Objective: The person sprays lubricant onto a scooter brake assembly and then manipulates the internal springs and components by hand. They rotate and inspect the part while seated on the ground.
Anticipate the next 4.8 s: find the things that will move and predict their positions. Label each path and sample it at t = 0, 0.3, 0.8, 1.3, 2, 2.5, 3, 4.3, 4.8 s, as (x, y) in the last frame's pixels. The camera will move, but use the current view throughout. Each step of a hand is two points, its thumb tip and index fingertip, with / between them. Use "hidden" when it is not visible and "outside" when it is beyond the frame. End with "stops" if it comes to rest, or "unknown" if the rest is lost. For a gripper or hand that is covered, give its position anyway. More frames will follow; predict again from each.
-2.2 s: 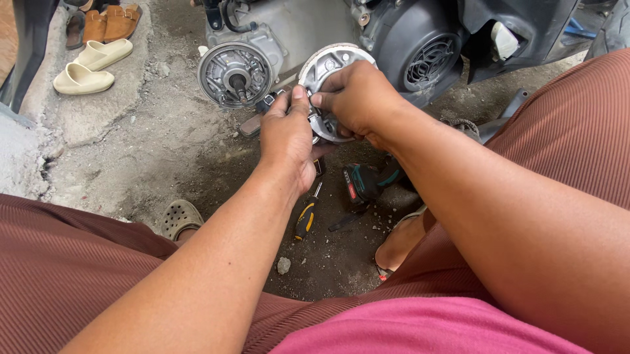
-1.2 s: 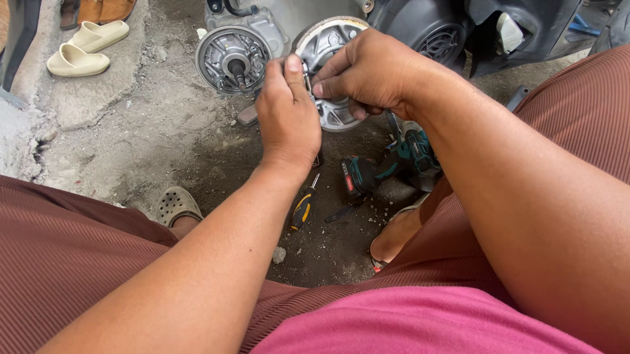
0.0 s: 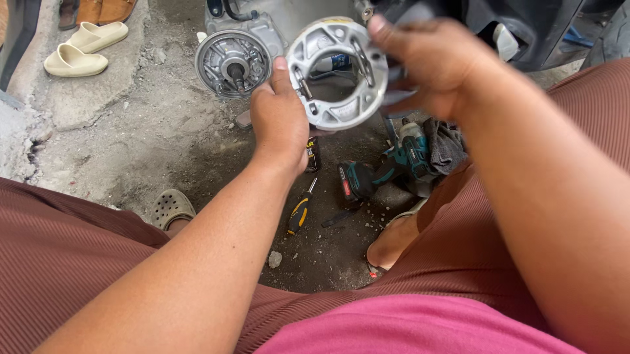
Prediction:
silver ring-shaped brake shoe assembly with springs: (335, 75) (335, 63) (355, 95) (330, 78) (334, 105) (331, 122) (334, 131) (319, 119) (315, 124)
left hand: (277, 60)/(306, 78) (285, 69)/(315, 87) (353, 103)/(339, 46) (328, 89)/(321, 67) (311, 87)/(273, 66) (316, 93)/(285, 78) (325, 108)/(299, 77) (313, 94)/(285, 59) (308, 95)/(298, 81)
right hand: (376, 22)/(370, 41) (339, 49)/(336, 46) (363, 64)/(355, 80) (380, 19)/(362, 66) (339, 66)/(329, 70) (328, 81)/(313, 88) (318, 94)/(316, 105) (311, 86)/(308, 80) (317, 94)/(312, 92)

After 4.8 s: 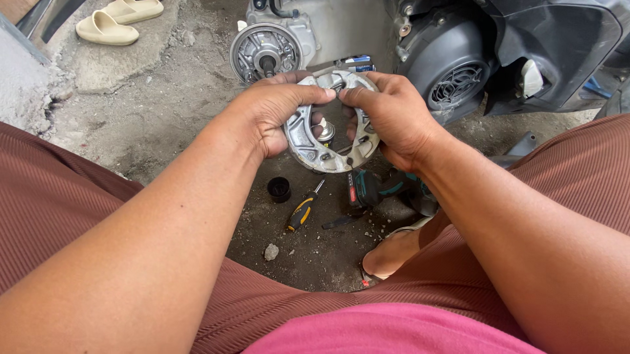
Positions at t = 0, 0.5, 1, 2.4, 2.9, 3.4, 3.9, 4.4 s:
left hand: (332, 92)/(323, 78) (341, 89)/(335, 96) stops
right hand: (342, 92)/(336, 90) (347, 89)/(344, 89) (343, 91)/(338, 81) (348, 88)/(344, 75) stops

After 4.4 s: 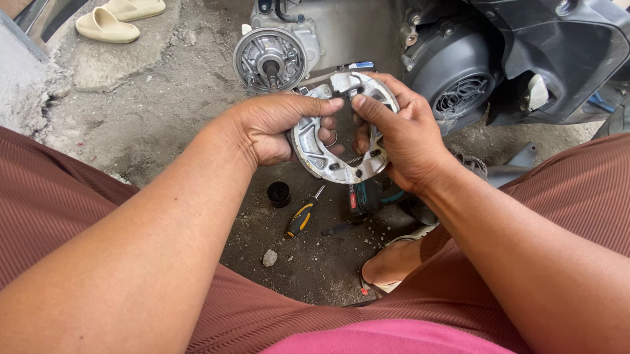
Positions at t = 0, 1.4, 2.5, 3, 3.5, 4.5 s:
silver ring-shaped brake shoe assembly with springs: (344, 128) (341, 137) (342, 135) (344, 129) (343, 133) (346, 144)
left hand: (340, 101)/(339, 105) (339, 111)/(337, 114) (337, 110)/(335, 111) (340, 106)/(336, 106) (338, 105)/(337, 106) (345, 114)/(340, 122)
right hand: (354, 100)/(348, 84) (348, 113)/(346, 97) (355, 107)/(349, 102) (362, 98)/(352, 98) (356, 102)/(349, 90) (350, 106)/(344, 102)

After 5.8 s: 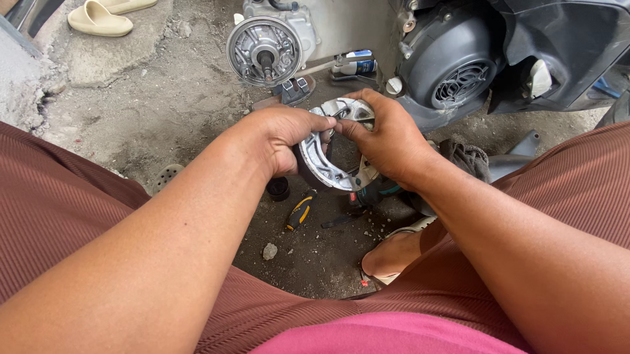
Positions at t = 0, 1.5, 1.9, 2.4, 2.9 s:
silver ring-shaped brake shoe assembly with springs: (341, 144) (343, 140) (344, 142) (349, 133) (349, 135)
left hand: (333, 119)/(336, 124) (329, 101)/(337, 113) (331, 95)/(342, 109) (326, 88)/(329, 93) (325, 92)/(322, 92)
right hand: (338, 127)/(340, 106) (342, 119)/(336, 108) (342, 103)/(336, 106) (355, 99)/(348, 106) (354, 95)/(345, 99)

